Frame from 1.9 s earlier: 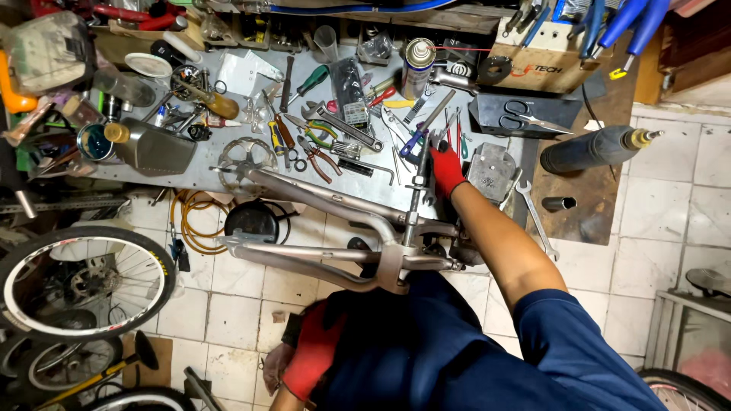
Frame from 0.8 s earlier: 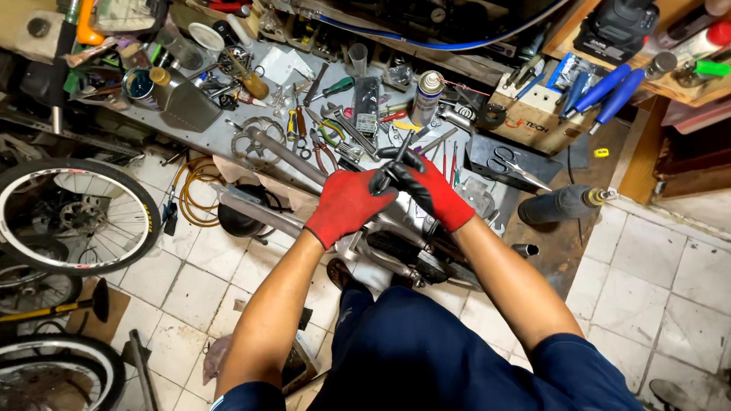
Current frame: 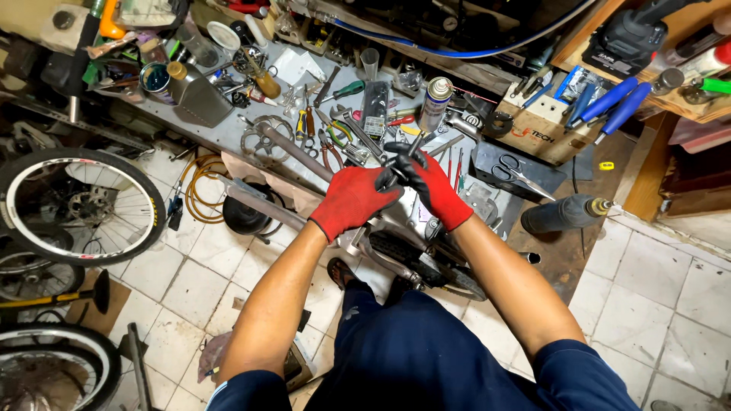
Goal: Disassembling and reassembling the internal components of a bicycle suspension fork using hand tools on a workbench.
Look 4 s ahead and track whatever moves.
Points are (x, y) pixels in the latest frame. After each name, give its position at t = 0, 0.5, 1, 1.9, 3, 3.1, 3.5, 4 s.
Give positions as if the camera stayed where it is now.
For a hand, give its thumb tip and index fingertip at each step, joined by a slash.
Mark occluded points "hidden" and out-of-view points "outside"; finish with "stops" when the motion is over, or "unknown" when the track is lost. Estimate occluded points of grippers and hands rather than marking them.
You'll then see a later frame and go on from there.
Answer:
threaded steel puller rod: (403, 160) (410, 156) (411, 159) (412, 160) (412, 160) (412, 162) (401, 177) (408, 169)
right hand: (393, 157)/(388, 144) (410, 171)/(407, 160) (415, 169)/(412, 170) (420, 158)/(410, 165) (400, 156)/(392, 169) (428, 153)/(417, 153) (378, 134)/(378, 113) (403, 142)/(398, 133)

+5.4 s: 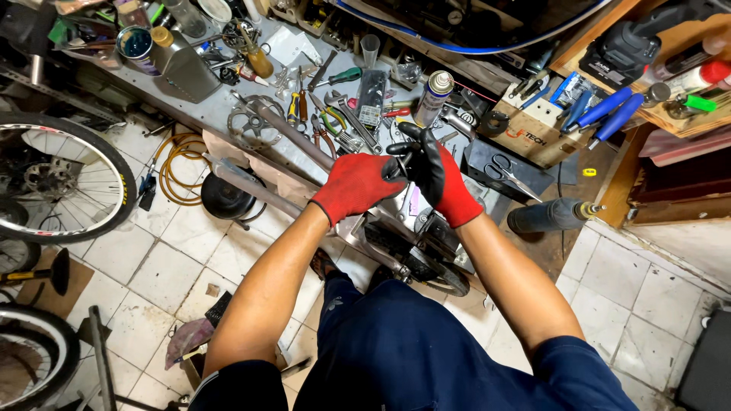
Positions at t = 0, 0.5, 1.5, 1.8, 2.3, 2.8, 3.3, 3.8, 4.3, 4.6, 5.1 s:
right hand: (419, 125)/(397, 128) (409, 123)/(387, 131) (401, 151)/(396, 134) (423, 121)/(407, 123) (411, 132)/(410, 140) (409, 110)/(404, 115) (414, 127)/(411, 135) (418, 140)/(411, 138) (415, 139)/(414, 149) (417, 125)/(409, 127) (424, 127)/(424, 141)

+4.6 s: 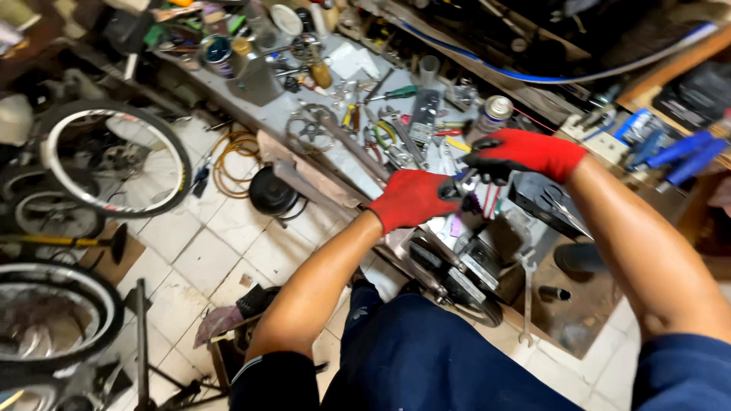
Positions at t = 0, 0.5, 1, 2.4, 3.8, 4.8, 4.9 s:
left hand: (470, 192)/(442, 199) (455, 201)/(433, 199) (460, 200)/(437, 199) stops
right hand: (477, 148)/(467, 149) (481, 150)/(478, 163) (472, 125)/(469, 130) (477, 148)/(479, 167) (478, 144)/(476, 150) (478, 153)/(478, 158) (482, 151)/(482, 157)

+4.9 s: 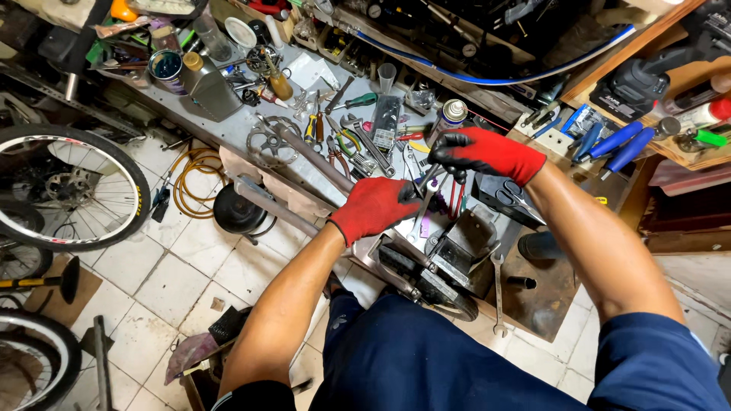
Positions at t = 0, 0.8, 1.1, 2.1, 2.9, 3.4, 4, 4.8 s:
threaded steel puller rod: (423, 179) (426, 177) (424, 179) (434, 171) (435, 171) (423, 183) stops
right hand: (438, 154)/(438, 159) (435, 145)/(433, 146) (428, 146)/(442, 158) (424, 191)/(416, 190) (415, 184)/(416, 184) (477, 181)/(476, 181) (463, 239)/(472, 233) (460, 252)/(470, 240)

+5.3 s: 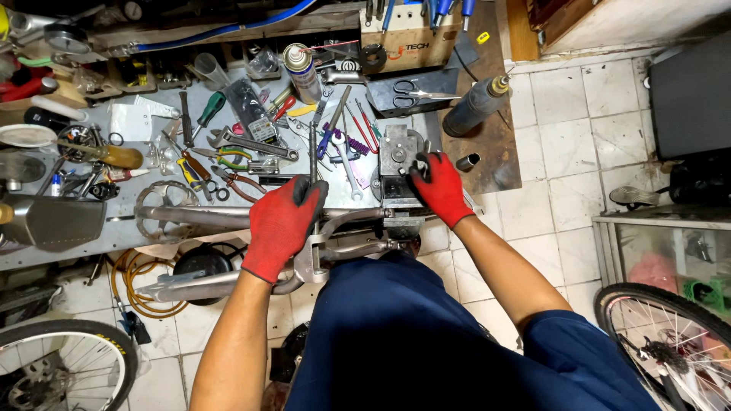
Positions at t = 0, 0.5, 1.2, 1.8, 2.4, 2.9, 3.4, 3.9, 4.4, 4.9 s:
short grey metal tube: (467, 162) (465, 163) (375, 116) (338, 115) (329, 195) (329, 209) stops
threaded steel puller rod: (313, 166) (314, 178) (308, 163) (311, 168) (303, 146) (300, 145) (311, 142) (306, 143) stops
left hand: (321, 189)/(309, 204) (333, 190)/(331, 202) (319, 179)/(325, 179) (318, 180)/(318, 183) (288, 161)/(288, 147) (298, 147)/(300, 147) (314, 154)/(314, 162) (311, 151)/(325, 165) (313, 145)/(315, 167) (312, 151)/(326, 162)
right hand: (413, 171)/(420, 156) (463, 167)/(472, 155) (375, 139)/(370, 116) (343, 150)/(332, 126) (306, 209)/(315, 176) (314, 208)/(317, 193) (310, 213)/(321, 195) (315, 223)/(320, 206) (310, 224)/(317, 207) (321, 227)/(324, 210)

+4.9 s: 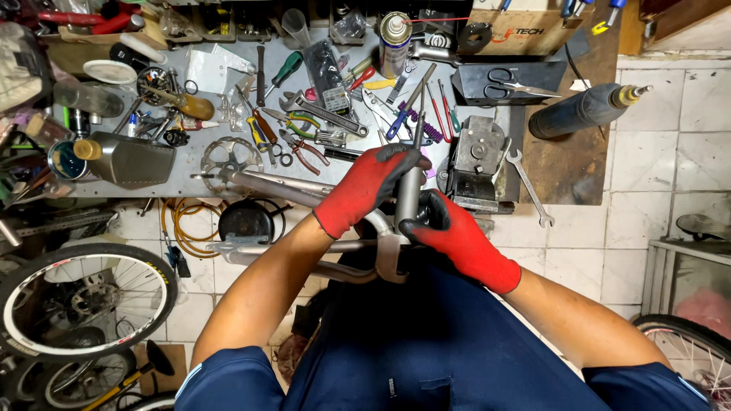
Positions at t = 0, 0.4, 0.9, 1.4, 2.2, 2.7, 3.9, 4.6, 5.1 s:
threaded steel puller rod: (418, 134) (420, 135) (420, 131) (418, 131) (416, 132) (416, 133) (413, 141) (417, 154) (415, 154)
small metal nut: (479, 151) (479, 151) hidden hidden (478, 144) (488, 147) (418, 135) (425, 128) (424, 127)
left hand: (426, 149)/(433, 161) (421, 146)/(425, 160) (427, 146)/(429, 159) (425, 146)/(427, 158) (423, 150)/(426, 165) (424, 151)/(428, 164) (419, 150)/(423, 162) (420, 138)/(426, 151) (417, 145)/(421, 149)
right hand: (407, 224)/(412, 206) (428, 214)/(423, 197) (471, 152)/(492, 135) (470, 153)/(489, 141) (473, 150)/(488, 141) (486, 144)/(488, 143) (419, 138)/(413, 143) (426, 132)/(425, 131) (425, 134)/(422, 137)

